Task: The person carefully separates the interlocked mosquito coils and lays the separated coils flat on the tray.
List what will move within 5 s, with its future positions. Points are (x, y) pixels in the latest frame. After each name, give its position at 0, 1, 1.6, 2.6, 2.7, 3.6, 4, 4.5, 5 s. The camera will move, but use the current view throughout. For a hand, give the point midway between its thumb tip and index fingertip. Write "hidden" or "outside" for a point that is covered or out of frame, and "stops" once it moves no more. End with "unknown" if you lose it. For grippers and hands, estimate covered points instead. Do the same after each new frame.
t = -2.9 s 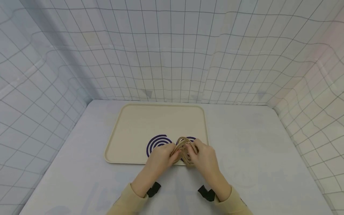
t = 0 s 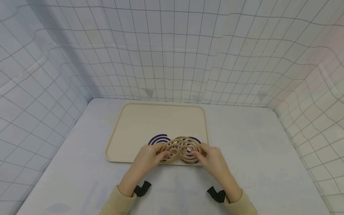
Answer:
tan spiral mosquito coil: (171, 151) (171, 141) (171, 143) (168, 153) (167, 155) (165, 169) (165, 166) (163, 157) (163, 149)
tan spiral mosquito coil: (188, 150) (187, 144) (188, 145) (187, 154) (188, 156) (188, 170) (187, 168) (188, 160) (189, 151)
left hand: (161, 155) (162, 146) (162, 148) (158, 156) (157, 157) (162, 161) (161, 158) (155, 150) (153, 146)
right hand: (190, 155) (183, 153) (184, 152) (187, 160) (188, 161) (184, 163) (185, 159) (187, 152) (189, 145)

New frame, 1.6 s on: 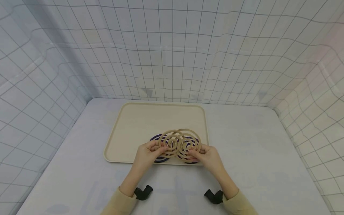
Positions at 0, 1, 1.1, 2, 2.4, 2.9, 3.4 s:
tan spiral mosquito coil: (170, 143) (167, 153) (166, 155) (165, 169) (164, 166) (163, 158) (162, 149)
tan spiral mosquito coil: (187, 145) (187, 154) (187, 156) (187, 171) (187, 168) (187, 160) (188, 151)
left hand: (161, 148) (157, 156) (157, 157) (161, 161) (160, 158) (155, 150) (152, 147)
right hand: (184, 152) (187, 160) (187, 161) (184, 163) (184, 159) (186, 152) (189, 145)

